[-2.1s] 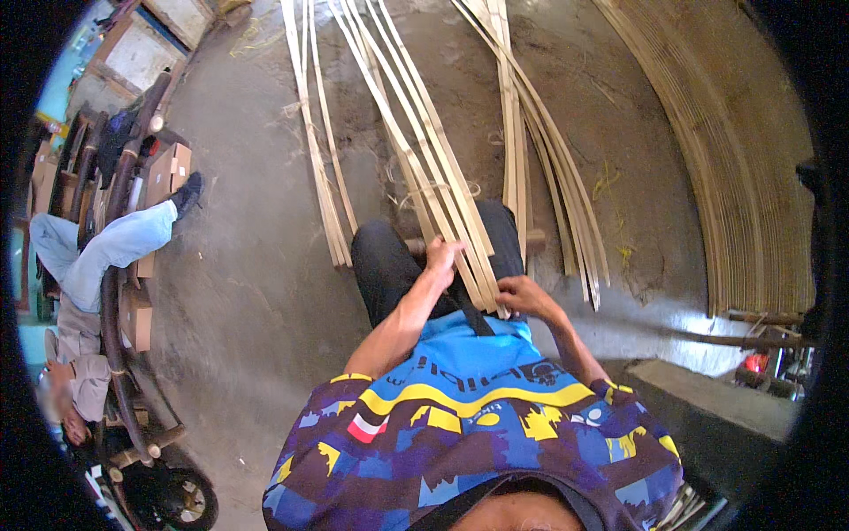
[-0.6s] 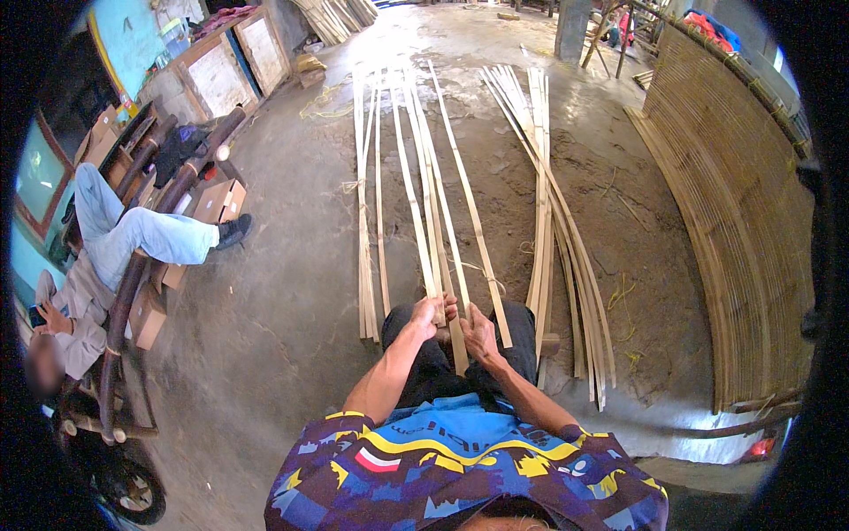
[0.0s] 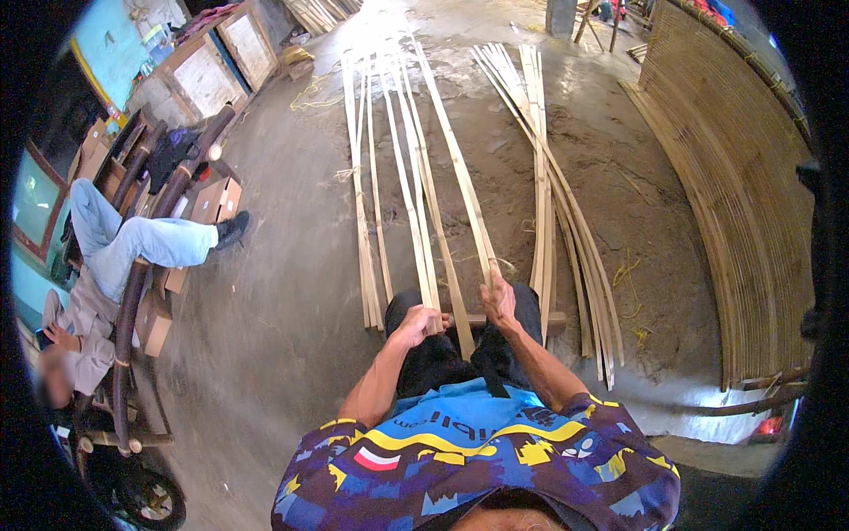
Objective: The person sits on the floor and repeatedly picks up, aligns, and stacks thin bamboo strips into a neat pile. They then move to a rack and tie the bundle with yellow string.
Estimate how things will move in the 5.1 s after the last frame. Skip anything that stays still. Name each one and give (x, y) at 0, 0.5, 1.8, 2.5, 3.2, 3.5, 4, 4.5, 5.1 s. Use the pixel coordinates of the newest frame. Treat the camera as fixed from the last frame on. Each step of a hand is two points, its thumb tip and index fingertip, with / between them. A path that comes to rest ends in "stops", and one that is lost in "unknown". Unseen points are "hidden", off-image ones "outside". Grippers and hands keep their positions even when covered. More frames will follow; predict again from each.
bunch of long bamboo strips: (411, 166) (421, 164) (433, 198) (444, 168) (452, 172) (460, 172) (460, 171) (462, 172) (455, 176)
thin bamboo strip: (464, 173) (464, 173) (467, 182) (401, 168) (407, 178) stops
left hand: (438, 311)/(442, 312) (449, 309)/(450, 312) (483, 321)/(483, 316) (496, 337)/(496, 330) (500, 343)/(499, 337) (495, 327)/(496, 324) (481, 320)/(477, 319) (468, 317)/(475, 323) (464, 337)/(464, 341)
right hand: (483, 286)/(492, 271) (439, 292)/(448, 275) (493, 259)/(498, 237) (443, 270)/(445, 256) (485, 291)/(492, 280) (484, 282)/(483, 283) (482, 296)/(487, 294) (491, 291)/(496, 283) (477, 322)/(479, 308)

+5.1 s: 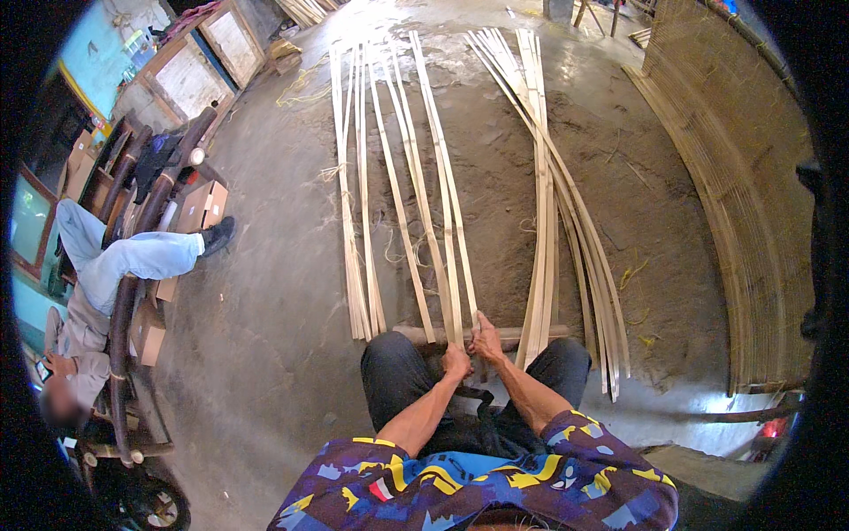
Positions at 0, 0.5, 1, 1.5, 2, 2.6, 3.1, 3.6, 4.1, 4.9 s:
bunch of long bamboo strips: (446, 173) (447, 176) (453, 219) (434, 164) stops
thin bamboo strip: (395, 186) (395, 186) (395, 186) (395, 186) (395, 186) (370, 170) (378, 185) stops
narrow bundle of bamboo strips: (345, 190) (345, 190) (345, 190) (345, 190) (345, 190) (345, 190) (337, 201) (301, 170) (347, 185) (381, 196)
left hand: (459, 346)/(460, 350) (466, 359)/(458, 357) (448, 350)/(448, 354) (426, 344)/(423, 340) (415, 325)/(414, 325) (387, 303)/(377, 296) (371, 308)/(356, 301) (329, 270)/(327, 269) (435, 337)/(437, 338) (464, 343)/(478, 356)
right hand: (473, 329)/(475, 314) (469, 334)/(470, 319) (445, 340)/(448, 332) (455, 313)/(451, 312) (451, 303)/(453, 309) (418, 279)/(420, 270) (429, 372)/(429, 363) (432, 325)/(433, 321) (401, 293)/(404, 294) (439, 289)/(440, 294)

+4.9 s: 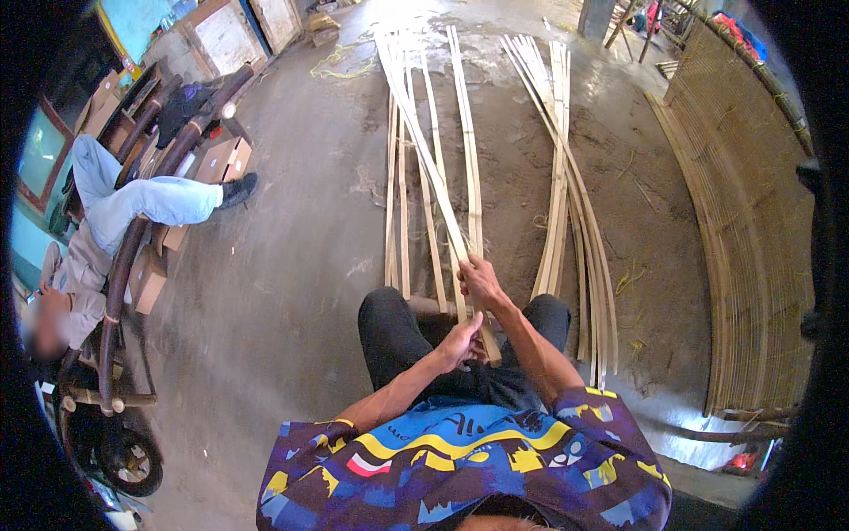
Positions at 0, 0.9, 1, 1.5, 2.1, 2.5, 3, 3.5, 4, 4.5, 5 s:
narrow bundle of bamboo strips: (430, 166) (456, 225) (460, 222) (462, 226) (473, 238) (445, 196) (450, 204) (433, 181) (417, 168) stops
bamboo strip with frayed fibers: hidden hidden hidden (448, 223) (446, 239) (430, 213) (435, 221) (427, 201) (404, 177) (398, 182) (410, 182)
left hand: (477, 313)/(487, 328) (476, 316)/(480, 319) (484, 308)/(488, 307) (474, 266)/(473, 264) (456, 275)/(464, 270) (456, 284)/(457, 282) (446, 270)/(456, 269) (453, 287)/(455, 292) (405, 292)/(405, 300) (398, 289)/(396, 293) (404, 317)/(407, 323)
right hand: (459, 262)/(458, 268) (490, 329)/(484, 331) (489, 316)/(486, 321) (488, 286)/(486, 285) (503, 282)/(494, 287) (496, 283)/(492, 286) (488, 290)/(484, 287) (468, 302)/(462, 291) (484, 301)/(480, 289) (482, 296)/(480, 284) (484, 314)/(481, 309)

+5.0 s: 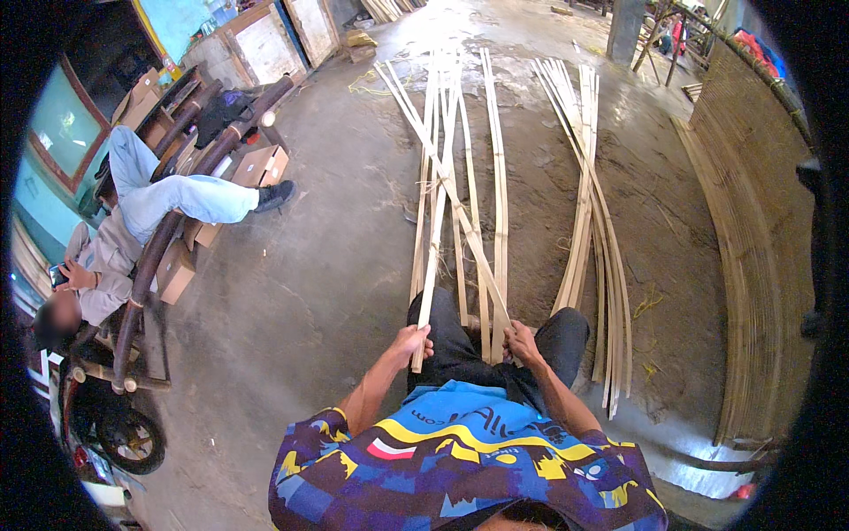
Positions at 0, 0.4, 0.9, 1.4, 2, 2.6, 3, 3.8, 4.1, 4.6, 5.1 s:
narrow bundle of bamboo strips: (448, 190) (454, 183) (446, 169) (431, 191) (433, 181) (447, 181) (443, 191) (466, 191) (470, 197) (488, 162) (483, 125)
bamboo strip with frayed fibers: (440, 199) (428, 181) (412, 161) (411, 182) (410, 167) (435, 187) (430, 191) (436, 188) (442, 198) (411, 144) (403, 102)
left hand: (427, 327)/(429, 334) (412, 311)/(420, 316) (387, 267)/(393, 279) (383, 293)/(383, 296) (404, 291)/(397, 295) (452, 297)/(455, 301) (425, 300)/(424, 300) (417, 295)/(409, 293) (420, 303)/(413, 305) (400, 251)/(391, 252) (396, 220)/(388, 221)
right hand: (504, 329)/(501, 325) (498, 310)/(496, 306) (470, 268)/(470, 269) (453, 311)/(454, 303) (454, 285)/(455, 278) (446, 312)/(453, 293) (468, 295)/(466, 285) (503, 319)/(497, 312) (508, 322)/(502, 313) (523, 292)/(515, 278) (520, 266)/(512, 247)

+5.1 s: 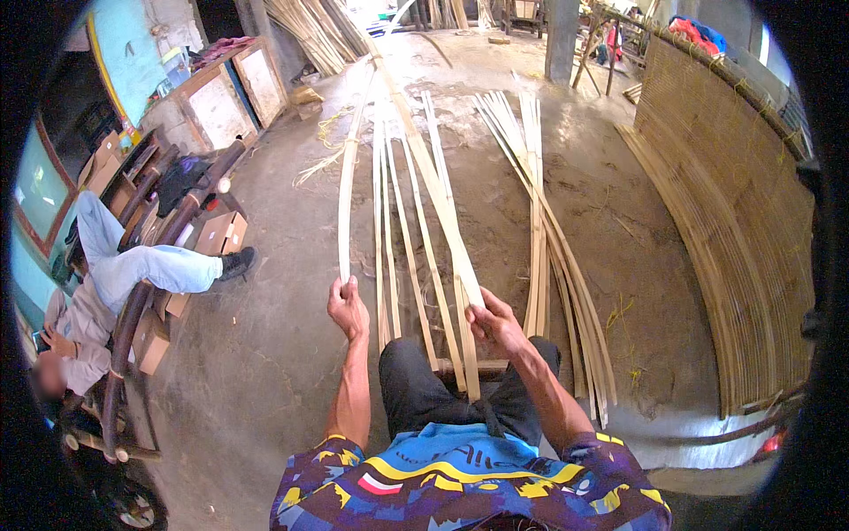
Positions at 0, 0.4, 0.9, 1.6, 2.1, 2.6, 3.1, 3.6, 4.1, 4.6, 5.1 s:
narrow bundle of bamboo strips: (427, 173) (407, 217) (382, 241) (395, 243) (395, 274) (375, 165) stops
bamboo strip with frayed fibers: (349, 159) (354, 194) (362, 231) (377, 232) (370, 260) (375, 247) (374, 242) (374, 242) hidden hidden hidden
long flexible bamboo strip: hidden hidden hidden (551, 233) (551, 233) (551, 233) (568, 245) (596, 169) (735, 31) (756, 65) hidden
left hand: (352, 279)/(345, 281) (354, 290)/(347, 291) (349, 338)/(348, 340) (370, 334)/(373, 337) (361, 377)/(358, 378) (376, 356)/(372, 350) (385, 380)/(381, 368) (421, 367)/(417, 358) (630, 17)/(622, 58) (736, 59)/(725, 50) (775, 85)/(773, 84)
right hand: (475, 307)/(466, 289) (437, 307)/(431, 298) (413, 350)/(415, 355) (437, 351)/(430, 350) (435, 383)/(436, 380) (518, 347)/(518, 338) (600, 367)/(605, 364) (627, 309)/(629, 315) (790, 292)/(789, 304) unknown

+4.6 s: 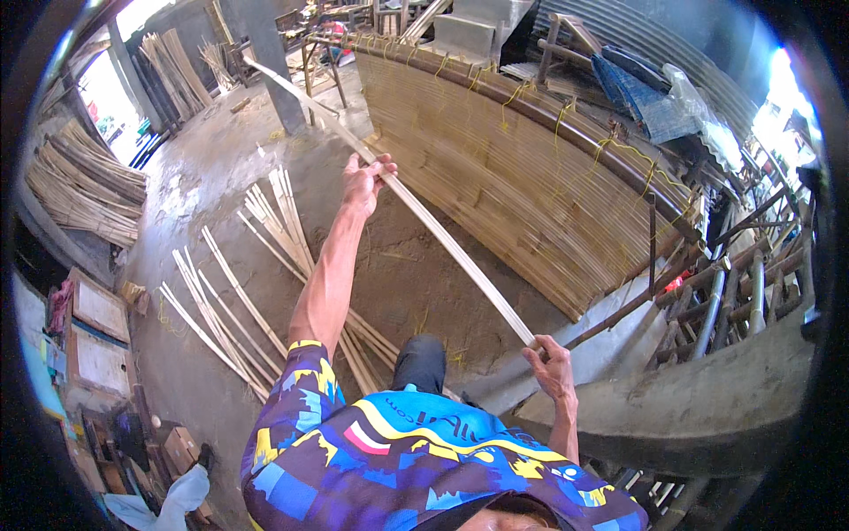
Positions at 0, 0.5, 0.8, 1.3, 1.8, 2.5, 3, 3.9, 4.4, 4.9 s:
long flexible bamboo strip: (393, 182) (480, 75) (502, 71) (556, 115) (527, 139) (513, 129) stops
yellow string: (561, 119) (561, 119) (561, 119) (561, 119) (571, 167) (585, 141) (590, 152) (600, 130) stops
yellow string: (604, 146) (604, 146) (604, 146) (604, 146) (604, 146) (604, 146) (604, 146) (637, 190) (653, 170) (651, 161)
left hand: (380, 164)/(370, 150) (476, 75)/(476, 71) (497, 70)/(503, 70) (552, 107)/(555, 98) (572, 146)/(574, 144) (587, 146)/(579, 152) (608, 138)/(601, 144) (660, 175)/(656, 164) (702, 114)/(703, 120) (635, 185)/(629, 186)
right hand: (526, 352)/(534, 340) (616, 200)/(623, 195) (632, 149)/(635, 146) (639, 167)/(641, 169) (591, 164)/(599, 176) (589, 130)/(593, 144) (560, 179)/(565, 184) (624, 217)/(625, 228) (631, 222)/(632, 230) (674, 107)/(669, 122)

